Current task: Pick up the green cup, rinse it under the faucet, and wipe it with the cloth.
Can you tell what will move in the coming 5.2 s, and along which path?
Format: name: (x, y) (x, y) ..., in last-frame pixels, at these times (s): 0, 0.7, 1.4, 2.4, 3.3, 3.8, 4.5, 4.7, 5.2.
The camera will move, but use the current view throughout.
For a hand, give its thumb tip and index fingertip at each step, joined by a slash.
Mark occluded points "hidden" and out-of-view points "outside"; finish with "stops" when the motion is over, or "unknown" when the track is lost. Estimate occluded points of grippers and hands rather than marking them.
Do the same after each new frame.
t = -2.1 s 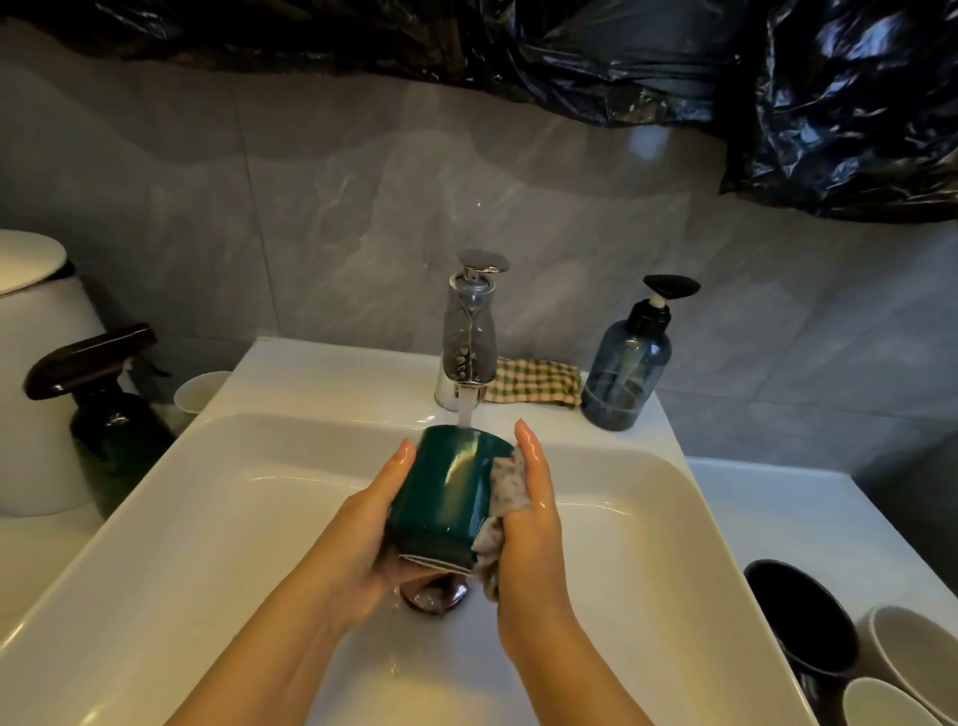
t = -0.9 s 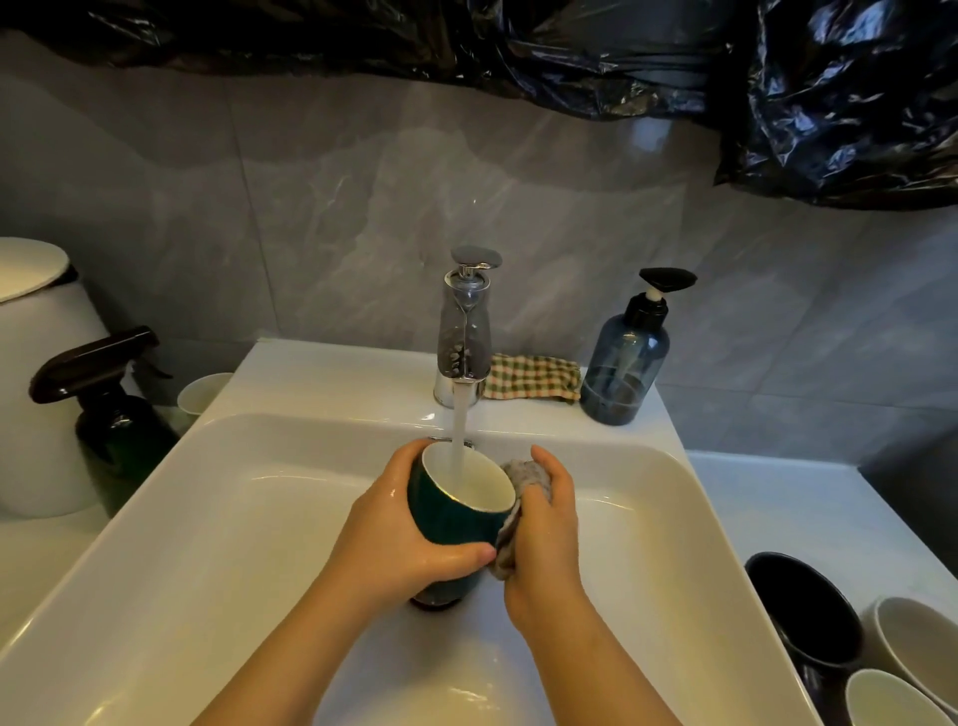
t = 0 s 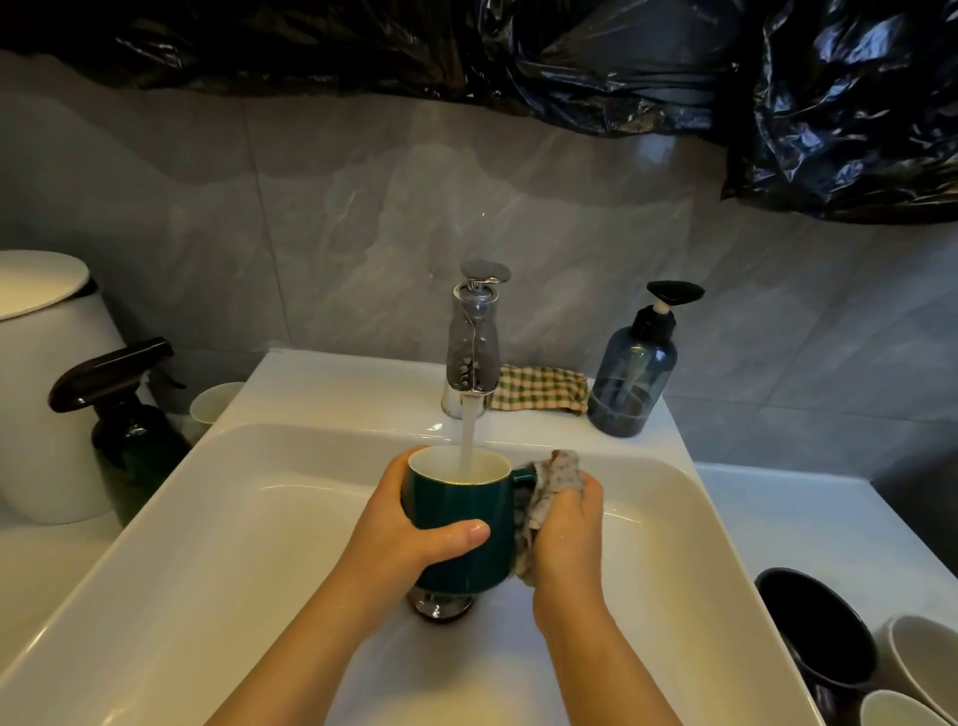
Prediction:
dark green mug: (460, 518) (432, 530) (438, 521) (460, 551) (457, 542) (445, 534) (448, 526) (433, 516) (437, 521)
grey patterned cloth: (545, 501) (501, 494) (512, 489) (522, 480) (532, 530) (521, 513) (515, 516) (506, 564) (519, 587)
left hand: (486, 544)/(455, 457) (449, 527)/(438, 473) (459, 525)/(438, 466) (471, 528)/(462, 484) (435, 496)/(463, 496) (438, 485)/(472, 504) (443, 490)/(458, 500) (423, 470)/(449, 492) (430, 474)/(454, 492)
right hand: (560, 461)/(541, 459) (488, 491)/(474, 444) (500, 494)/(504, 438) (507, 451)/(507, 428) (520, 460)/(467, 481) (497, 454)/(472, 488) (492, 445)/(519, 443) (468, 450)/(462, 468) (430, 549)/(410, 507)

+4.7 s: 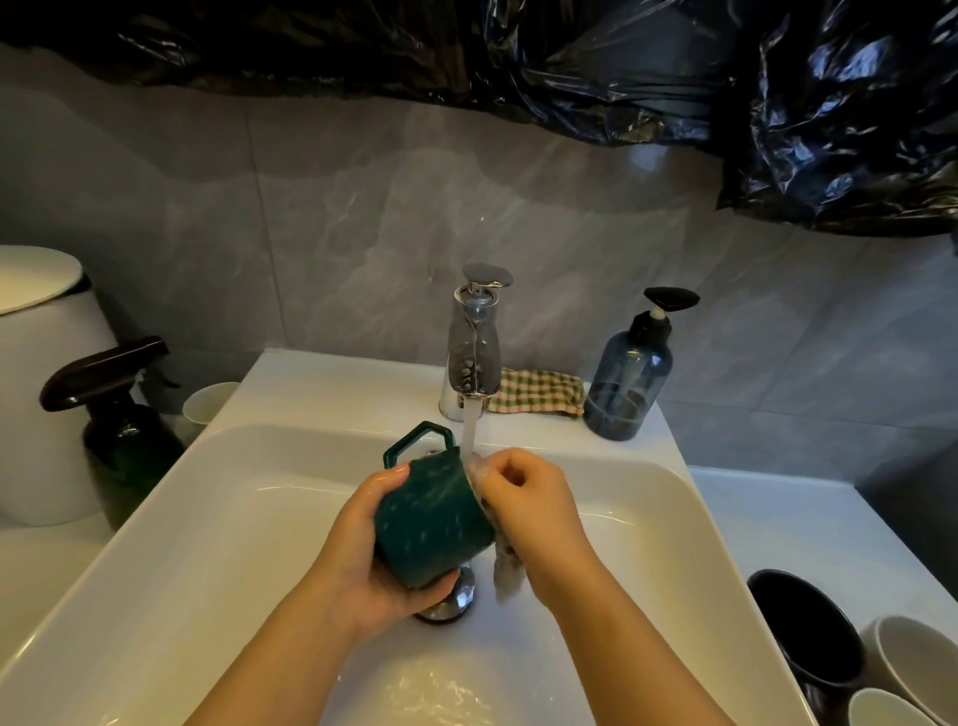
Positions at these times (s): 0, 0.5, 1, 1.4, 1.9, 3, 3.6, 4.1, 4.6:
dark green mug: (433, 518) (437, 523) (430, 529) (434, 525) (440, 522) (458, 518) (464, 504) (452, 520) (444, 537)
grey patterned cloth: (506, 566) (519, 589) (494, 606) (481, 578) hidden (509, 519) hidden hidden hidden
left hand: (423, 472)/(448, 494) (430, 476)/(454, 494) (429, 477)/(451, 496) (429, 473)/(449, 489) (434, 477)/(451, 481) (432, 463)/(463, 473) (438, 460)/(452, 442) (433, 472)/(447, 458) (428, 473)/(454, 493)
right hand: (468, 452)/(462, 470) (430, 551)/(410, 509) (424, 568)/(404, 516) (432, 593)/(407, 542) (430, 587)/(405, 536) (418, 569)/(414, 543) (428, 552)/(424, 499) (417, 557)/(404, 517) (400, 612)/(385, 552)

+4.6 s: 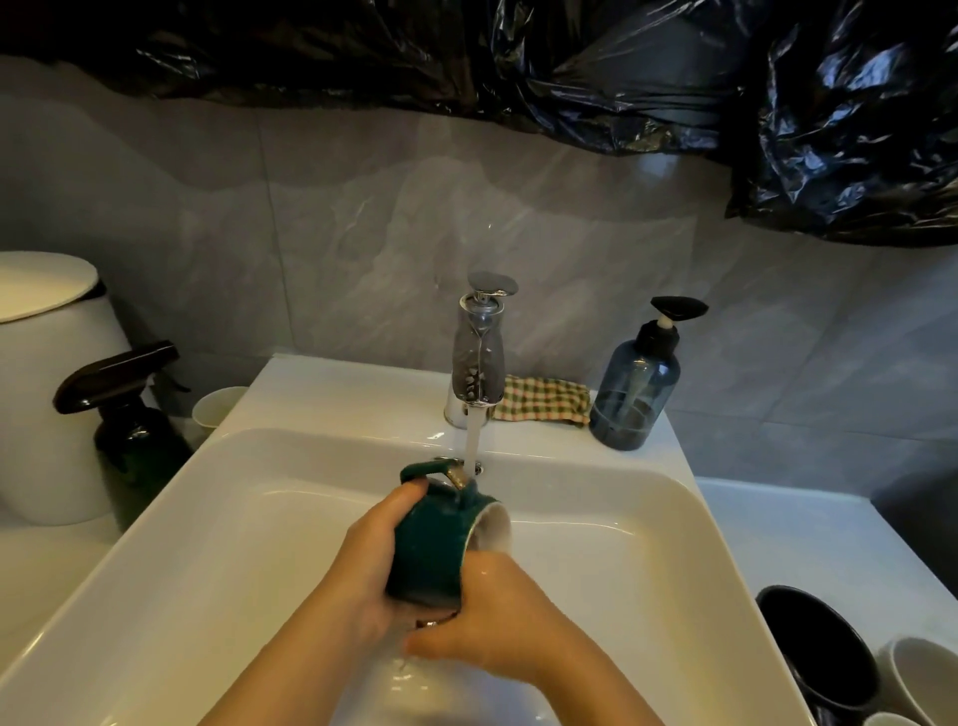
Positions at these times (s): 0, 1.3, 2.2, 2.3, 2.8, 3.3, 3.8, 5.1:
dark green mug: (446, 545) (438, 533) (425, 527) (435, 544) (446, 540) (454, 541) (457, 530) (452, 490)
grey patterned cloth: hidden (478, 546) (451, 507) (472, 525) (484, 524) (500, 512) (517, 501) (471, 521)
left hand: (431, 480)/(457, 501) (426, 472)/(454, 501) (414, 468)/(448, 501) (427, 477)/(454, 514) (433, 480)/(460, 507) (435, 478)/(460, 486) (440, 468)/(449, 456) (437, 476)/(442, 508)
right hand: (401, 620)/(386, 559) (405, 583)/(416, 514) (403, 600)/(401, 521) (402, 640)/(396, 535) (395, 619)/(380, 537) (404, 563)/(410, 509) (472, 482)/(474, 479) (460, 543)/(442, 494)

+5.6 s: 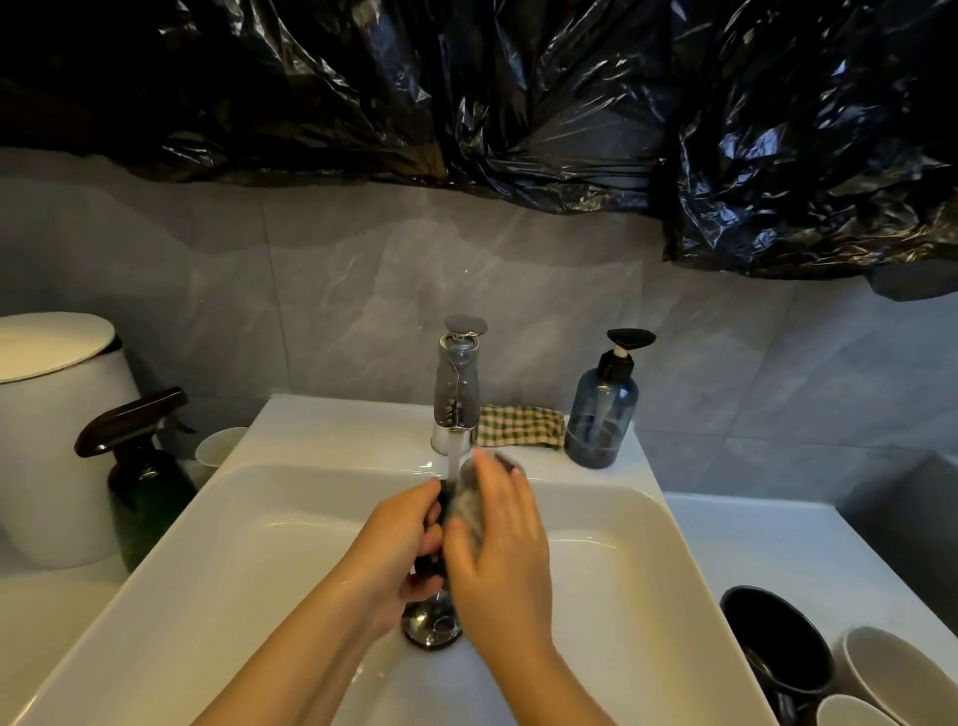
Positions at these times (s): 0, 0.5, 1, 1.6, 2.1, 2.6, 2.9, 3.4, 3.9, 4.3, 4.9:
dark green mug: (439, 539) (461, 508) (459, 546) (456, 549) (440, 549) (428, 548) (420, 539) (399, 562) (386, 516) (422, 568) (442, 625)
grey patterned cloth: (470, 501) (486, 570) (493, 478) (485, 491) (468, 501) (522, 475) (479, 398) (513, 580) (539, 675) (568, 668) (613, 725)
left hand: (438, 481)/(435, 522) (403, 484)/(414, 532) (426, 530)/(429, 565) (435, 532)/(428, 563) (433, 521)/(424, 553) (414, 509)/(410, 539) (407, 494)/(402, 525) (399, 535)/(376, 566) (382, 570)/(375, 552) (421, 608)/(413, 586) (452, 613)/(419, 640)
right hand: (457, 509)/(465, 436) (487, 503)/(429, 505) (493, 479)/(489, 448) (481, 503)/(474, 481) (465, 503)/(469, 458) (495, 450)/(503, 465) (462, 365)/(463, 309) (489, 535)/(498, 536) (507, 602)/(517, 619) (535, 663)/(546, 629) (619, 681)/(629, 691)

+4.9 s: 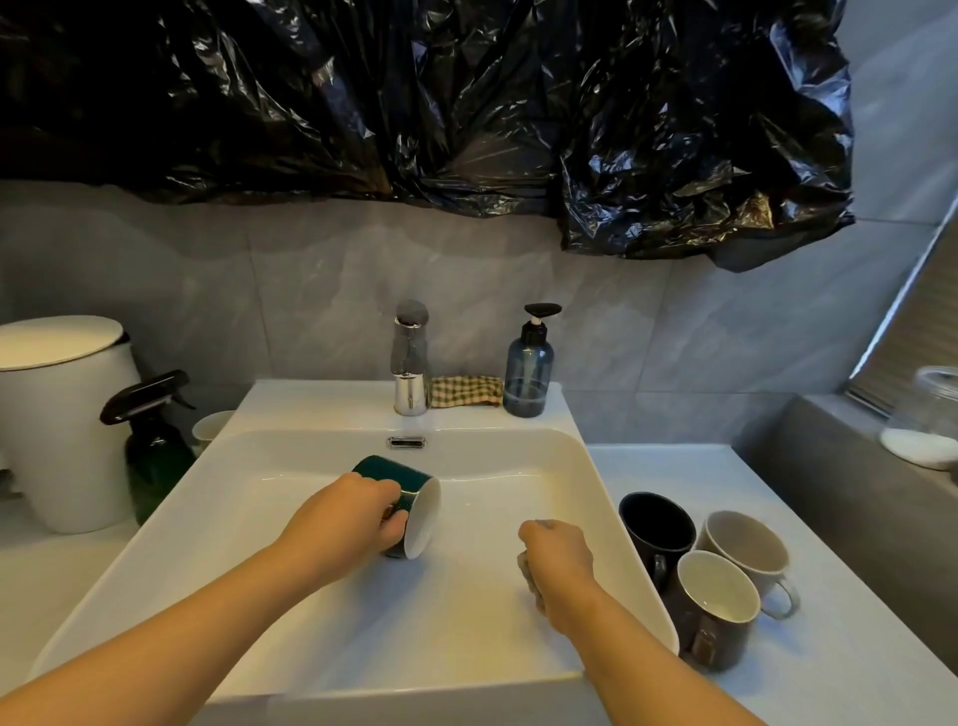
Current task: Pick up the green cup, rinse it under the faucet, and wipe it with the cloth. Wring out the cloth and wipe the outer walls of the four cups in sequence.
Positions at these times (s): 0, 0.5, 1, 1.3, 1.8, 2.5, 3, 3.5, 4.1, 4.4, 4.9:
dark green mug: (401, 506) (529, 463) (861, 586) (855, 665) (832, 665) (822, 651) stops
grey patterned cloth: (528, 572) (584, 524) (928, 647) outside (897, 695) (566, 503) (510, 464) (526, 487) (530, 493) (520, 487) (499, 484)
left hand: (409, 500)/(385, 515) (486, 439)/(487, 472) (812, 574)/(847, 612) (818, 658)/(843, 695) (799, 658)/(804, 684) (567, 504)/(565, 487) (442, 434)/(443, 425) (488, 478)/(481, 471) (522, 475)/(521, 465) (547, 494)/(537, 465) (516, 481)/(519, 479)
right hand: (534, 545)/(538, 547) (577, 448)/(567, 481) (889, 568)/(881, 581) (896, 672)/(875, 671) (881, 649)/(866, 656) (590, 462)/(585, 465) (579, 417)/(568, 429) (595, 430)/(587, 433) (532, 468)/(526, 472) (537, 446)/(536, 445) (530, 514)/(498, 484)

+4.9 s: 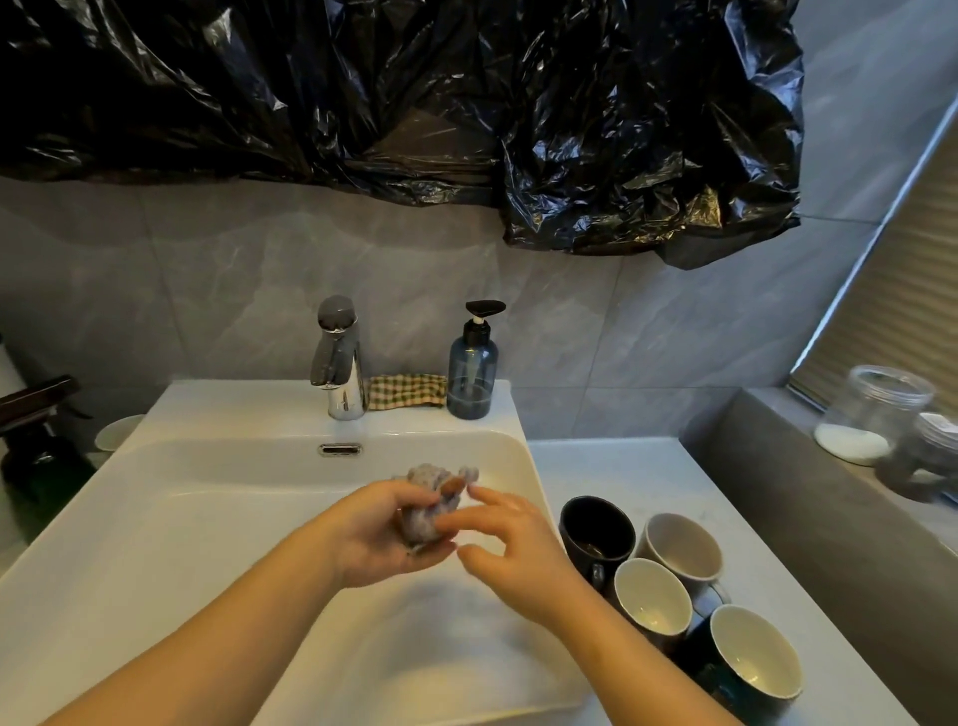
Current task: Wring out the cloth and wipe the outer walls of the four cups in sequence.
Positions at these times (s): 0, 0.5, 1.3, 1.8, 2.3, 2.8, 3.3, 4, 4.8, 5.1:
grey patterned cloth: (430, 503) (428, 506) (425, 510) (435, 537) (445, 567) (449, 527) (444, 537) (448, 524) (419, 564) (441, 586)
left hand: (446, 502)/(454, 495) (441, 566)/(446, 550) (430, 545)/(423, 536) (427, 559)/(433, 561) (431, 552)/(435, 523) (430, 507)/(435, 514) (441, 514)/(440, 474) (442, 482)/(431, 477) (406, 453)/(434, 498) (412, 540)/(417, 541)
right hand: (457, 542)/(425, 508) (477, 592)/(479, 561) (454, 554)/(445, 526) (464, 561)/(452, 557) (427, 599)/(434, 577) (469, 534)/(469, 497) (484, 491)/(478, 497) (515, 445)/(507, 449) (488, 501)/(480, 500) (507, 498)/(502, 497)

